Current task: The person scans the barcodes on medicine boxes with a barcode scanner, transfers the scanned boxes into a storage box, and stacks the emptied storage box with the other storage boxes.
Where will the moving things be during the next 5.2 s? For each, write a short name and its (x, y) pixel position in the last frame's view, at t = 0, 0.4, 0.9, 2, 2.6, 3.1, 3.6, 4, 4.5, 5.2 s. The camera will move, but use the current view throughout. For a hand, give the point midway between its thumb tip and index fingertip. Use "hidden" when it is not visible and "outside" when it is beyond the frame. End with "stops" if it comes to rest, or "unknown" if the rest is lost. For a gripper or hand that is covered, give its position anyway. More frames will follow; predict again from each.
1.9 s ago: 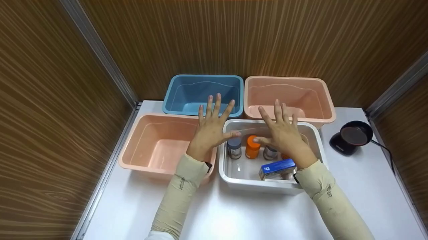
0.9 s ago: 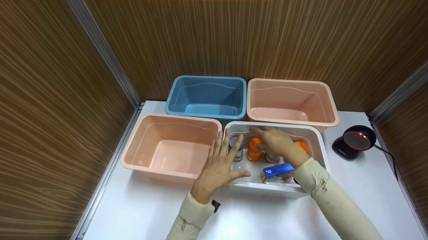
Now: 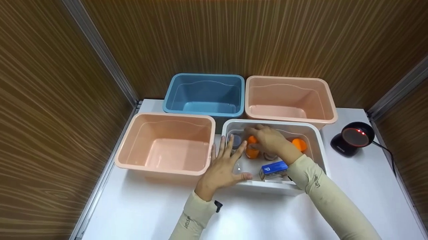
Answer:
orange medicine bottle: (252, 147) (252, 148) (251, 148) (252, 149) (260, 142) (268, 140) (284, 138) (303, 135) (325, 134) (355, 139)
left hand: (253, 157) (244, 152) (240, 153) (232, 143) stops
right hand: (250, 138) (251, 141) (253, 145) (256, 143) (263, 136) (269, 135) (284, 130) (303, 126) (326, 126) (357, 127)

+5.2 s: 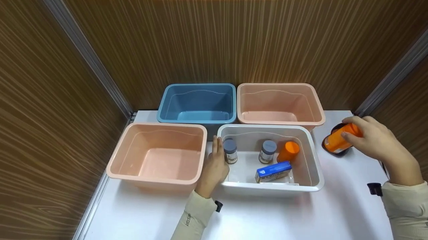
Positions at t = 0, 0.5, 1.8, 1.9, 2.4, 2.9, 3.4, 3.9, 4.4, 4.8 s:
orange medicine bottle: (342, 138) (343, 138) (341, 156) (335, 151) (341, 149) (338, 148) (337, 149) (335, 140) (344, 140) (345, 141)
right hand: (344, 127) (348, 128) (340, 147) (337, 143) (341, 140) (340, 137) (339, 140) (340, 134) (349, 133) (347, 134)

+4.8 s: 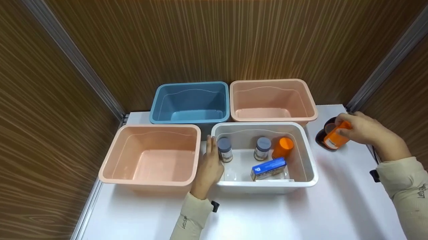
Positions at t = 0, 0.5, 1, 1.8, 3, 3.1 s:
orange medicine bottle: (338, 135) (338, 147) (326, 151) (327, 149) (294, 116) (287, 112)
right hand: (339, 129) (339, 138) (328, 144) (329, 142) (296, 105) (289, 101)

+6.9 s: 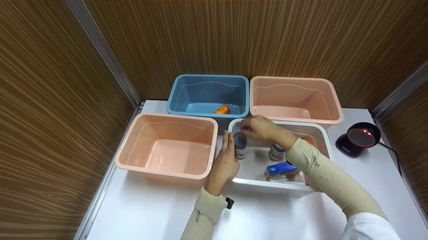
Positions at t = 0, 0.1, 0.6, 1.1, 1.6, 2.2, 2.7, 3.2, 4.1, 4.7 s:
gray-capped medicine bottle: (240, 146) (240, 146) (240, 149) (249, 148) (272, 127) (335, 129) (357, 133) (355, 144) (358, 154) (357, 153)
right hand: (245, 129) (243, 134) (241, 142) (249, 140) (274, 121) (339, 122) (363, 122) (355, 132) (371, 151) (366, 150)

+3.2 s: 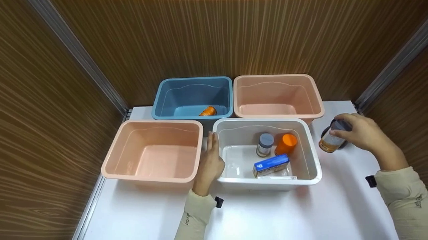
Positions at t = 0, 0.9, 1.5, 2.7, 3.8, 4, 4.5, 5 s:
gray-capped medicine bottle: (335, 136) (340, 145) (338, 145) (334, 138) (336, 138) (346, 142) (345, 135) (338, 137)
right hand: (335, 124) (352, 142) (347, 141) (338, 131) (340, 129) (347, 131) (351, 128) (343, 126)

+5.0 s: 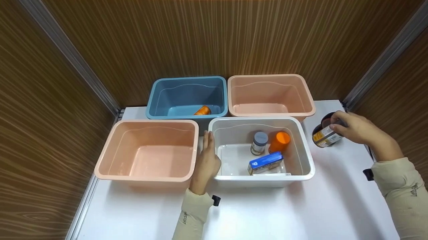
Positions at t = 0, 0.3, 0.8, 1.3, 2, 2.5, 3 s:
gray-capped medicine bottle: (329, 134) (329, 131) (328, 130) (338, 136) (335, 130) (311, 106) (278, 94)
right hand: (334, 123) (334, 122) (332, 124) (340, 128) (336, 119) (314, 96) (280, 84)

